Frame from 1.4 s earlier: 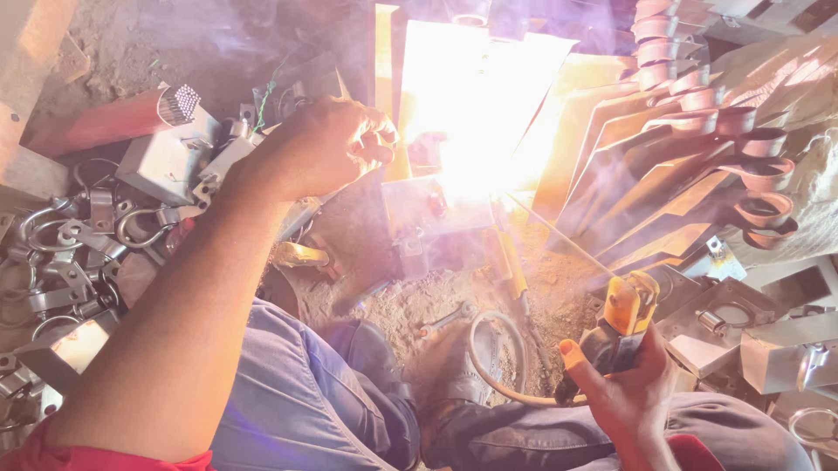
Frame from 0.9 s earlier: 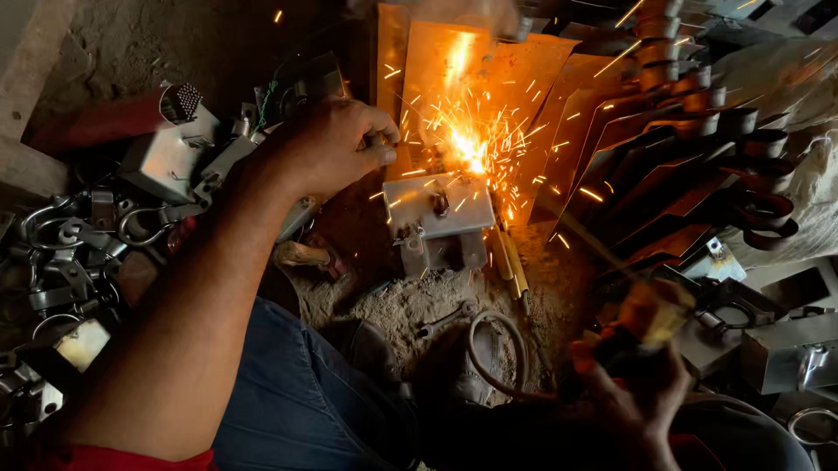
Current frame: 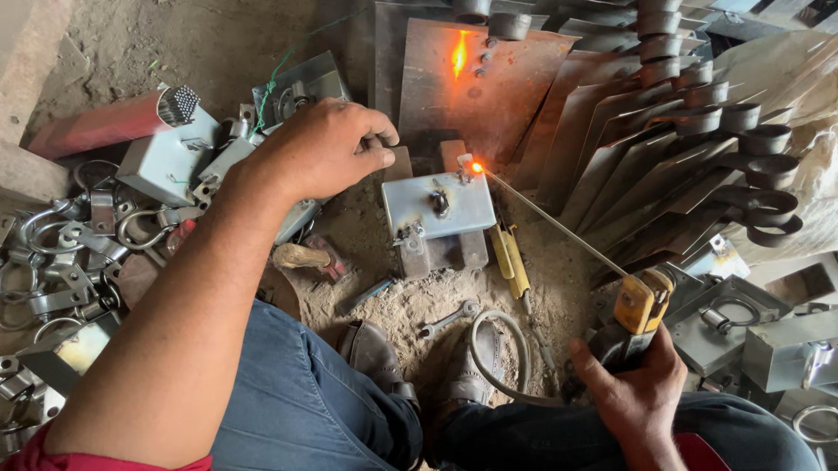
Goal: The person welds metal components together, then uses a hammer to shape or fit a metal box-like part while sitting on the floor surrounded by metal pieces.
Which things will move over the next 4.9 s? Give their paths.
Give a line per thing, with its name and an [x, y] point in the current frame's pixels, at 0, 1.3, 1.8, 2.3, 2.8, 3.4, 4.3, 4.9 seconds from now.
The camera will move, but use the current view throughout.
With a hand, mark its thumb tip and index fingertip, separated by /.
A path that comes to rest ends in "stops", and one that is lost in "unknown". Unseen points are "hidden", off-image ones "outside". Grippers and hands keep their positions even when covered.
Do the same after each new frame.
yellow and black electrode holder with rod: [628, 327] [646, 333] [638, 325] [642, 326] [654, 326] [651, 319] [680, 305] [694, 303]
left hand: [389, 160]/[390, 139] [390, 158]/[391, 137] [391, 159]/[393, 140] [381, 155]/[384, 126] [392, 159]/[392, 143] [391, 162]/[394, 145] [376, 179]/[377, 157] [373, 197]/[374, 172]
right hand: [579, 348]/[616, 323] [589, 345]/[626, 333] [582, 345]/[616, 325] [583, 345]/[614, 337] [594, 339]/[629, 330] [587, 340]/[622, 329] [594, 341]/[622, 326] [598, 340]/[625, 320]

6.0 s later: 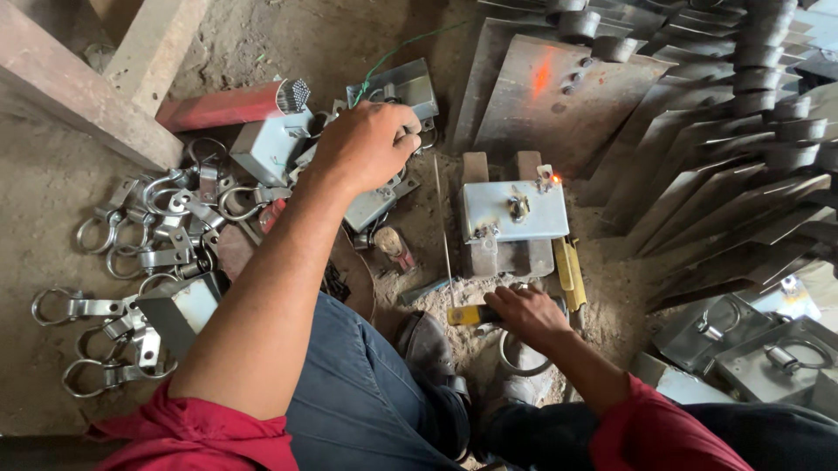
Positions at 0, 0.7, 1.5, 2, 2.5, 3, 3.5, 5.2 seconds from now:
metal box with welded tabs and ring: [515, 212] [515, 212] [515, 212] [509, 210] [501, 212] [482, 214] [493, 212] outside
left hand: [417, 142]/[413, 131] [417, 151]/[415, 141] [422, 152]/[421, 138] [421, 156]/[422, 141] [421, 159]/[423, 143] [423, 160]/[426, 144] [427, 164]/[430, 145] [423, 185]/[430, 166]
right hand: [495, 321]/[489, 299] [503, 330]/[493, 310] [577, 212]/[547, 223] [580, 209]/[548, 217] [577, 212]/[549, 221] [523, 233]/[520, 215] [513, 219]/[507, 207] outside

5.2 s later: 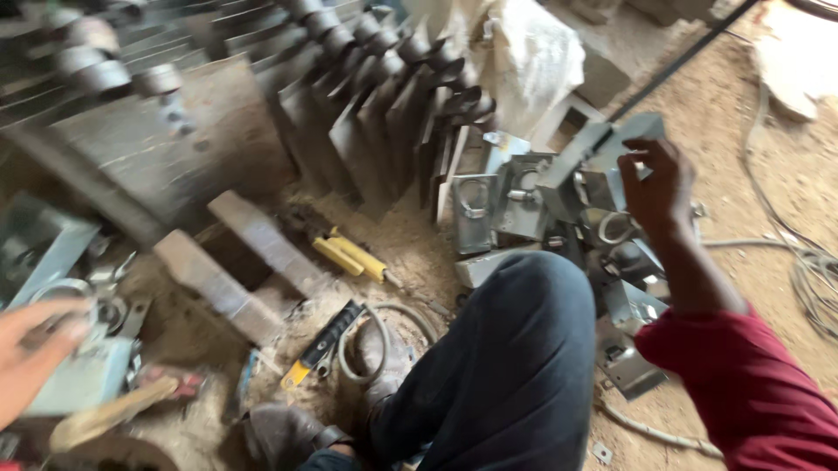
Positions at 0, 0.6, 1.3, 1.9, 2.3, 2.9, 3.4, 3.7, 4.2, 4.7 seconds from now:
metal box with welded tabs and ring: [596, 160] [496, 232] stops
left hand: [90, 341]/[89, 315] [373, 355]/[314, 268] [391, 335]/[358, 297] [379, 312]/[366, 309] [424, 359]/[396, 336] [420, 363]/[352, 316] [447, 352]/[450, 332] [452, 418]/[445, 346] [401, 358]/[390, 320] [437, 422]/[448, 379]
right hand: [624, 160]/[628, 145] [160, 29]/[155, 29] [363, 70]/[339, 76] [351, 56]/[318, 50] [381, 44]/[345, 37] [360, 58]/[324, 52] [349, 84]/[308, 76] [334, 67]/[301, 69] [300, 202]/[313, 201] [338, 156]/[341, 159]

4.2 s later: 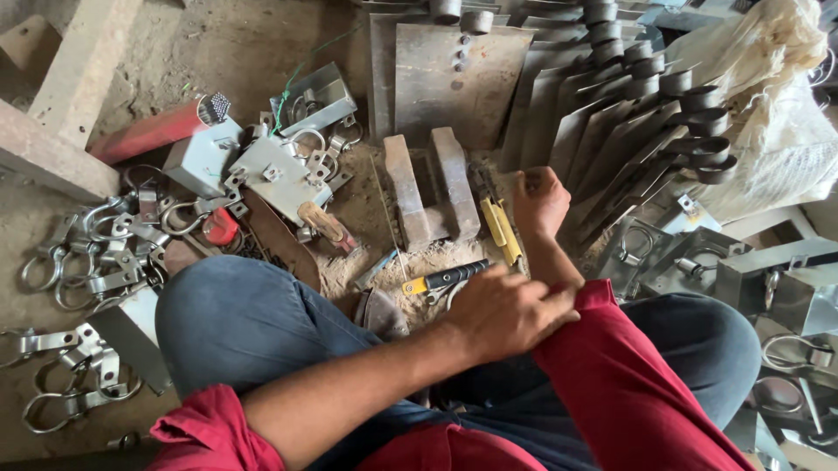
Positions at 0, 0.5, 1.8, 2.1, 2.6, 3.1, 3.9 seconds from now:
left hand: [582, 328]/[581, 295] [600, 393]/[636, 365] [622, 400]/[642, 371] [649, 398]/[679, 365] [594, 334]/[607, 317] [546, 286]/[551, 280] [497, 277]/[498, 275]
right hand: [520, 170]/[527, 175] [560, 154]/[560, 157] [393, 286]/[394, 275] [396, 272]/[397, 260] [514, 148]/[510, 143] [540, 205]/[537, 185] [517, 216]/[518, 192]

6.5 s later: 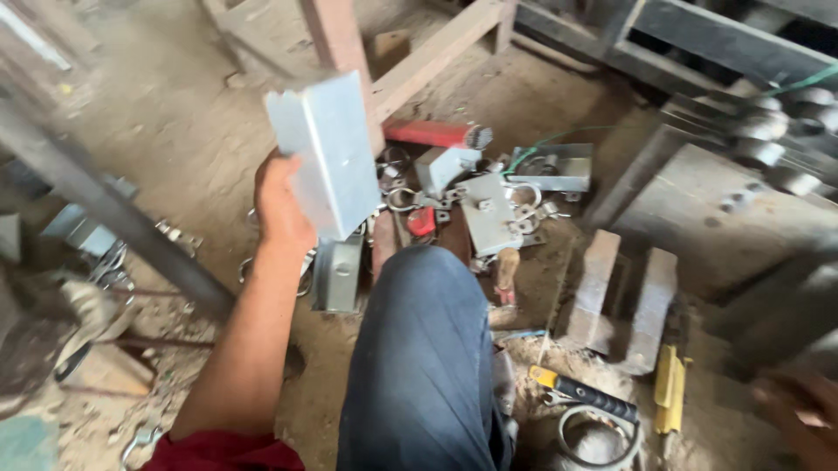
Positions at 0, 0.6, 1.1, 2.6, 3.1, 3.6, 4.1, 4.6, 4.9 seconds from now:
plain galvanized metal box: [327, 154] [755, 371] [675, 347] [648, 327] [648, 327] [648, 327] [648, 327] [661, 332] [664, 334]
hammer with wooden handle: [505, 275] [505, 275] [505, 275] [484, 288] [525, 277] [805, 272] outside [834, 402] [787, 382]
left hand: [297, 158]/[306, 132] [743, 402]/[729, 368] [659, 312]/[658, 316] [492, 308]/[478, 300] [502, 263]/[506, 255] [654, 293]/[668, 254] [669, 439]/[654, 409] [654, 356]/[677, 302] [660, 358]/[682, 302]
right hand: [765, 399]/[780, 378] outside/[828, 377] [725, 382]/[704, 359] [753, 396]/[765, 385] [771, 414]/[803, 406] [722, 419]/[727, 336] outside/[808, 419] [776, 409]/[774, 402] [741, 393]/[715, 400]

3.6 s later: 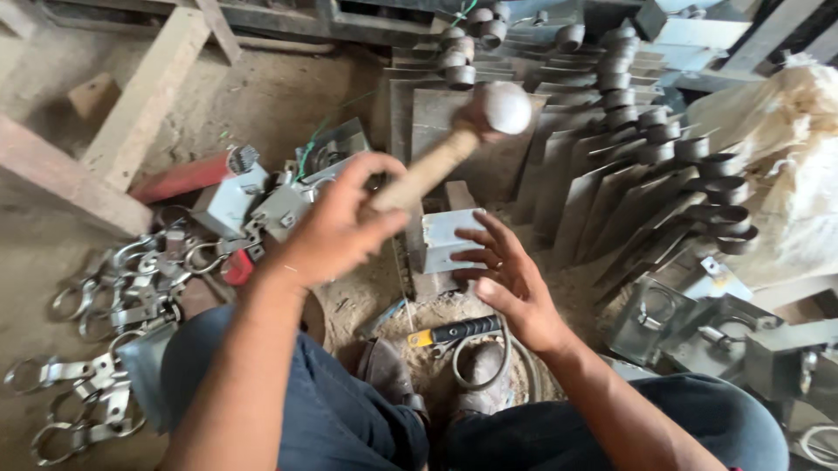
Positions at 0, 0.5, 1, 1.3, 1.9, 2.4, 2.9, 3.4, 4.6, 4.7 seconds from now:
plain galvanized metal box: [449, 239] [449, 239] [474, 233] [476, 233] [478, 238] [478, 236] [479, 237] [478, 237] [498, 193] [488, 205]
hammer with wooden handle: [445, 154] [580, 235] [557, 229] [539, 231] [530, 237] [528, 236] [539, 220] [557, 211] [580, 217] [574, 219]
left hand: [400, 221]/[397, 184] [500, 314]/[487, 298] [478, 255]/[470, 204] [481, 254]/[471, 202] [480, 262]/[478, 211] [482, 263]/[477, 209] [478, 262]/[475, 211] [477, 261]/[474, 213] [482, 219]/[470, 177] [482, 227]/[470, 184]
right hand: [484, 286]/[478, 218] [587, 218]/[567, 238] [546, 245]/[548, 239] [532, 246]/[522, 261] [527, 258]/[521, 267] [523, 250]/[530, 276] [537, 231]/[530, 258] [543, 225]/[539, 266] [562, 227]/[562, 243] [554, 230]/[560, 246]

